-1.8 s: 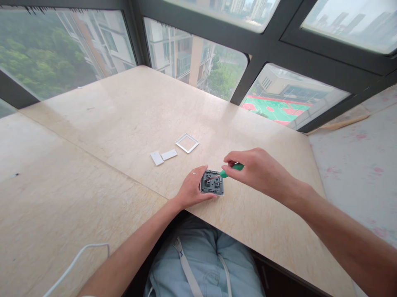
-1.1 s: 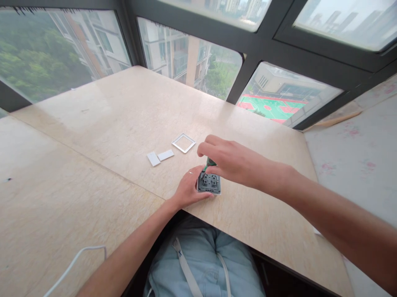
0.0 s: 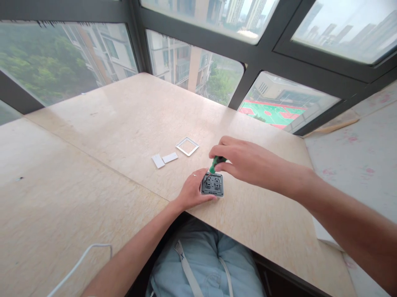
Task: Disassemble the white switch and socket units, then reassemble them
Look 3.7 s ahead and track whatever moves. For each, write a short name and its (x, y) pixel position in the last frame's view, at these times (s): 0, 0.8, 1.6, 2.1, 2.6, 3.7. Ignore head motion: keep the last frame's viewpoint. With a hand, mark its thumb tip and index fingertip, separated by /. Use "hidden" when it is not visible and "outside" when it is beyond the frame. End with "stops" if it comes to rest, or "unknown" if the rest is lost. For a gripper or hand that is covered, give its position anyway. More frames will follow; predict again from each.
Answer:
green-handled screwdriver: (215, 164) (214, 165) (217, 164) (216, 162) (217, 165) (214, 177)
right hand: (216, 164)/(213, 162) (207, 160)/(216, 155) (221, 170)/(211, 163) (219, 169)/(208, 158) (219, 167)/(210, 161) (210, 179)/(209, 182)

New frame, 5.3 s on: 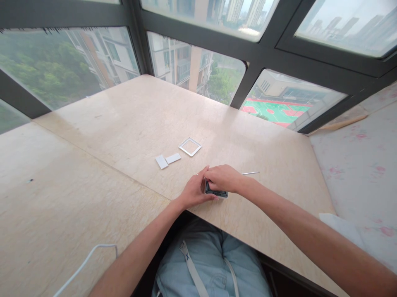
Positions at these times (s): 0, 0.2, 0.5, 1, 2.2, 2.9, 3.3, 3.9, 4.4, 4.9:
green-handled screwdriver: (246, 173) (245, 172) (221, 160) (227, 161) (220, 166) (223, 165) (235, 152) hidden hidden (214, 170)
right hand: (210, 182)/(209, 182) (210, 181)/(209, 181) (210, 161)/(211, 164) (223, 138)/(225, 143) (219, 168)/(204, 157) (210, 165)/(209, 153) (233, 133)/(234, 122) (213, 180)/(211, 185) (212, 181)/(210, 183) (212, 173)/(213, 177)

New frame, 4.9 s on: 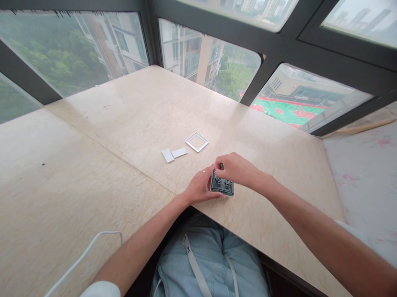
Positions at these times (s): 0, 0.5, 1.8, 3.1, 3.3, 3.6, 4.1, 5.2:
green-handled screwdriver: (221, 167) (216, 160) (258, 173) (254, 171) (255, 172) (255, 172) (255, 171) (262, 175)
right hand: (219, 170)/(219, 174) (196, 154)/(195, 155) (266, 152)/(263, 153) (259, 166)/(245, 157) (251, 166)/(243, 154) (261, 161)/(254, 161) (258, 162)/(255, 155) (255, 173)/(244, 155)

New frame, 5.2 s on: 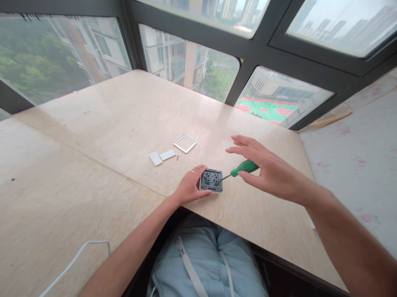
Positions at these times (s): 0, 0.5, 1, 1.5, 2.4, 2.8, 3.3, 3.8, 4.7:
green-handled screwdriver: (242, 168) (239, 164) (238, 168) (240, 168) (227, 179) (224, 178) (226, 175) (228, 172) (238, 178)
small metal screw: hidden hidden hidden hidden hidden hidden hidden (199, 164) (184, 158)
right hand: (236, 167)/(225, 152) (240, 167)/(235, 157) (233, 155)/(242, 150) (231, 165)/(231, 150) (221, 180)/(222, 183) (221, 178)/(221, 183) (221, 179)/(222, 180) (204, 164)/(203, 165) (213, 164)/(213, 165)

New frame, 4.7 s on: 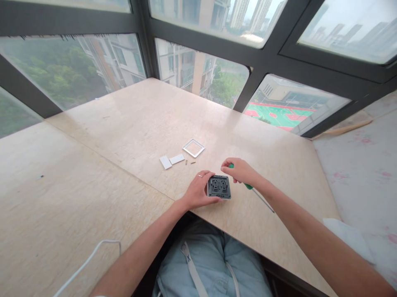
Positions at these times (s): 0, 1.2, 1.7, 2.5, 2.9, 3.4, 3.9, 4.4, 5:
green-handled screwdriver: (248, 186) (254, 217) (259, 217) (252, 216) (237, 198) (255, 219) stops
dark grey switch module: (219, 187) (220, 188) (222, 188) (219, 187) (219, 187) (220, 187) (220, 187) (220, 186) (220, 178)
white mounting box: hidden (221, 200) (222, 201) (220, 199) (220, 200) (221, 201) (219, 188) stops
left hand: (222, 202)/(218, 174) (219, 203)/(217, 175) (220, 205)/(220, 178) (216, 202)/(213, 177) (215, 200)/(214, 176) (216, 200)/(215, 176) (218, 198)/(215, 176) (218, 196)/(217, 178) (216, 190)/(219, 167)
right hand: (222, 169)/(222, 171) (232, 201)/(233, 176) (245, 192)/(241, 184) (233, 195)/(226, 182) (232, 198)/(225, 188) (235, 196)/(236, 198) (238, 194)/(235, 193) stops

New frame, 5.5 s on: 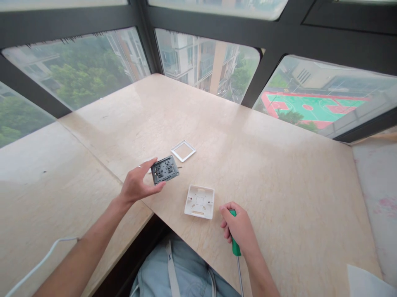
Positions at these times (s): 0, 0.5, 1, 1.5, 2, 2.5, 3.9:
dark grey switch module: (164, 169) (138, 155) (142, 149) stops
white mounting box: (200, 201) (200, 201) (200, 201) (200, 201) (200, 201) (200, 201) (136, 188)
left hand: (162, 180)/(157, 160) (143, 160)/(129, 154) (146, 154)/(135, 146) (140, 152)/(132, 145) (137, 155)/(132, 149) (149, 169)/(150, 164) (143, 197)/(130, 174)

